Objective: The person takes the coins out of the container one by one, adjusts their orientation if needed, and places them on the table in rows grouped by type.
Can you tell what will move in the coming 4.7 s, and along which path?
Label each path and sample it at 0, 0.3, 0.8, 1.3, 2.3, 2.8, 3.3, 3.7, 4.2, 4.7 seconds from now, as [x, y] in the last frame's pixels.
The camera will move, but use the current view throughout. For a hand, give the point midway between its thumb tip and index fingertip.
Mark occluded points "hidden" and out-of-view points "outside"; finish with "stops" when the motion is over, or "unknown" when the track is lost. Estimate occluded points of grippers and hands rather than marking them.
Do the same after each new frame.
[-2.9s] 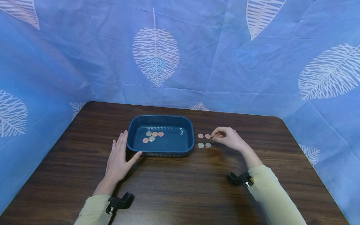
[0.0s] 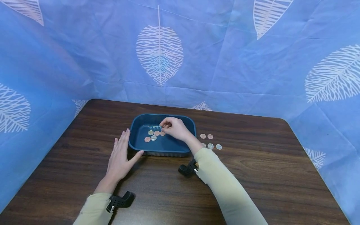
copper coin: [163, 133] [163, 133] [162, 133] [162, 135] [160, 136] [167, 130] [196, 128] [211, 131] [216, 135] [216, 138]
right hand: [165, 128] [165, 130] [165, 132] [165, 135] [165, 133] [172, 127] [200, 125] [216, 128] [221, 133] [222, 136]

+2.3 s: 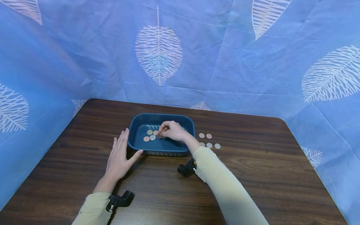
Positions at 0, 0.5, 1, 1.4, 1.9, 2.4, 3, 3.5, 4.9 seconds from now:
copper coin: [160, 136] [167, 130] [195, 128] [210, 131] [214, 135] [215, 137] stops
right hand: [165, 133] [171, 127] [199, 125] [214, 128] [220, 132] [221, 135] [220, 135] [212, 121] [156, 134]

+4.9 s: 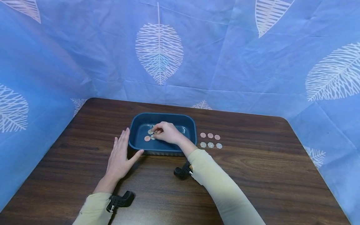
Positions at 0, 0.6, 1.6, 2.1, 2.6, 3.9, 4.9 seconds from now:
silver coin: [153, 137] [153, 137] [154, 140] [154, 140] [153, 141] [185, 133] [218, 140]
right hand: [157, 133] [156, 137] [158, 140] [158, 140] [158, 139] [188, 130] [222, 136]

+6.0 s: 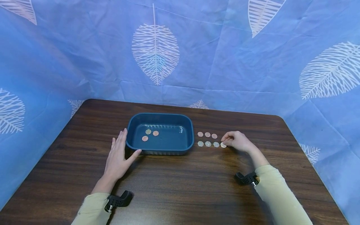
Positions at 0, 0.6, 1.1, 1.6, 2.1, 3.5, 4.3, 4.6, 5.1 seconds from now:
right hand: [227, 142] [227, 142] [220, 129] [185, 118] [163, 124] [157, 133] [159, 135] [158, 138] [161, 134]

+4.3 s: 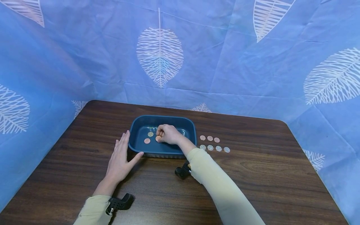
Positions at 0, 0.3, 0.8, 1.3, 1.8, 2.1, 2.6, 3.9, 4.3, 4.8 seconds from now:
copper coin: [158, 138] [157, 140] [160, 139] [169, 135] [183, 133] [192, 131] [207, 133] [224, 140] stops
right hand: [161, 138] [161, 141] [163, 137] [172, 133] [187, 130] [196, 128] [211, 130] [228, 138] stops

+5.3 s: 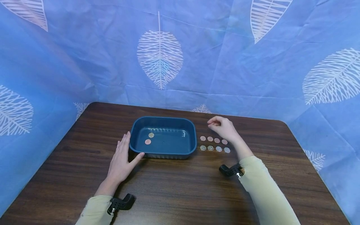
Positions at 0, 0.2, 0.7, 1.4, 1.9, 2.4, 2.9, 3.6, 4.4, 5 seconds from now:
copper coin: [148, 142] [148, 142] [148, 142] [148, 142] [147, 142] [148, 143] [148, 144] [165, 136] [193, 133] [214, 136]
right hand: [212, 125] [197, 122] [162, 129] [150, 138] [149, 141] [151, 143] [153, 143] [169, 135] [197, 131] [218, 134]

